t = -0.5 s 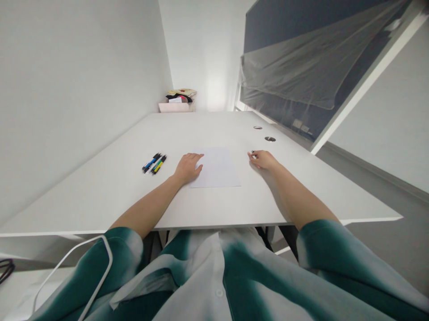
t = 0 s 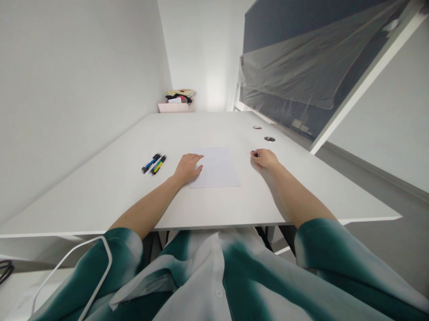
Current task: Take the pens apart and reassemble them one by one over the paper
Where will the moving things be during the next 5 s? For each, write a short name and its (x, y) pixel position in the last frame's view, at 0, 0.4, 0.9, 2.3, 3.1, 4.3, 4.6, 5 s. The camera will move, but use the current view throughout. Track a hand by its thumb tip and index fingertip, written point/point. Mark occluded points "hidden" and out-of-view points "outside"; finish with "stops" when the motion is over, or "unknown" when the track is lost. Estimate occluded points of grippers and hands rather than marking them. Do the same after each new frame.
yellow pen with black grip (barrel): (159, 166) (159, 166) (159, 166) (159, 166) hidden (188, 163) (200, 164) (206, 163)
left hand: (201, 166)/(204, 158) (201, 166)/(203, 158) (201, 167)/(204, 159) (197, 167)/(195, 162) (166, 161)/(164, 159) (188, 157)/(186, 147) (198, 159)/(193, 152) (202, 159)/(194, 156)
right hand: (253, 157)/(253, 157) (253, 158)/(258, 153) (252, 155)/(256, 159) (227, 167)/(227, 163) (227, 167)/(228, 163) (227, 166)/(228, 162) (227, 163)/(225, 160) (217, 169)/(214, 165)

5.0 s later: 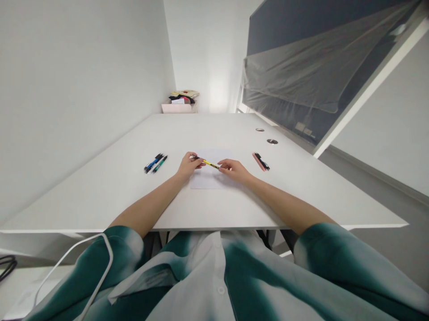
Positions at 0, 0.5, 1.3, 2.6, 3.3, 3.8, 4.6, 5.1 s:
right hand: (219, 170)/(216, 166) (226, 164)/(225, 163) (227, 164)/(229, 161) stops

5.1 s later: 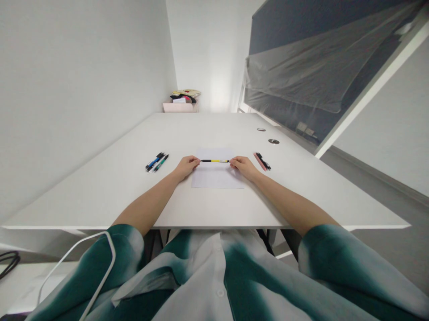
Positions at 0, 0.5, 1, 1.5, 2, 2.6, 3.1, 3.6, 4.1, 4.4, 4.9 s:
right hand: (227, 161)/(230, 164) (227, 161)/(230, 165) (227, 160)/(230, 165) (227, 159)/(230, 166) (227, 159)/(230, 166) (227, 159)/(231, 166) (227, 159)/(230, 166) (227, 159)/(230, 165) (227, 162)/(230, 162) (227, 165)/(227, 162) (225, 166)/(220, 165)

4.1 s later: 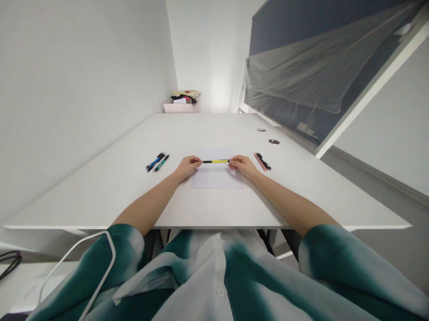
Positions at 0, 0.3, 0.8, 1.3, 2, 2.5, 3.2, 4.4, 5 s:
left hand: (203, 164)/(201, 163) (205, 165)/(202, 163) (206, 164)/(206, 164) (209, 163)/(208, 168) (208, 167)/(210, 165) (208, 164)/(208, 168) (209, 166)/(211, 166) stops
right hand: (227, 162)/(230, 162) (227, 165)/(227, 162) (226, 166)/(220, 166) (222, 164)/(224, 174) (223, 163)/(226, 173) (222, 168)/(219, 168) stops

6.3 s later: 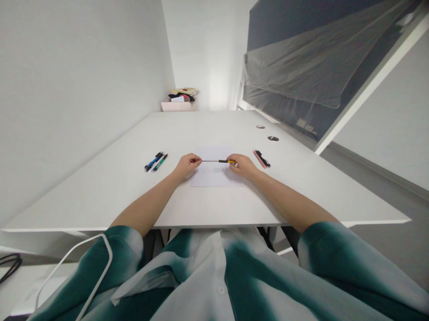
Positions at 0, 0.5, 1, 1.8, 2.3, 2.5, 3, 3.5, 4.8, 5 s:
yellow pen with black grip (barrel): (229, 161) (224, 161) (222, 164) (222, 165) (217, 164) stops
thin ink refill: (210, 160) (214, 166) (214, 167) (215, 166) (219, 167) (221, 169) stops
left hand: (200, 162)/(201, 162) (202, 166)/(203, 166) (203, 167)/(204, 168) (204, 166)/(206, 167) (208, 169)/(210, 170) (212, 170)/(214, 171) (206, 169)/(207, 169) (208, 170)/(208, 171) (191, 162)/(191, 159) (191, 162)/(191, 159)
right hand: (231, 165)/(225, 163) (229, 164)/(221, 162) (226, 167)/(220, 166) (222, 168)/(220, 169) (219, 169)/(218, 168) (215, 172)/(213, 171) (219, 171)/(217, 172) (217, 172)/(217, 174) (238, 161)/(233, 159) unknown

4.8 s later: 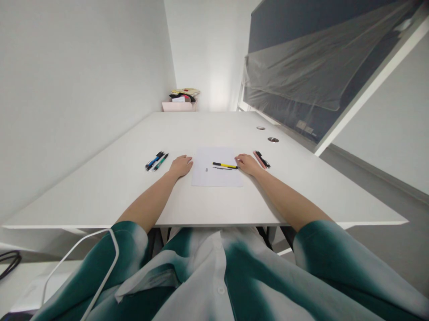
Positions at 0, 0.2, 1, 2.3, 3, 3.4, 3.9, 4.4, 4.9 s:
left hand: (191, 162)/(191, 159) (191, 162)/(191, 159) (191, 162)/(191, 159) (216, 174)/(219, 166) (214, 172)/(215, 171) stops

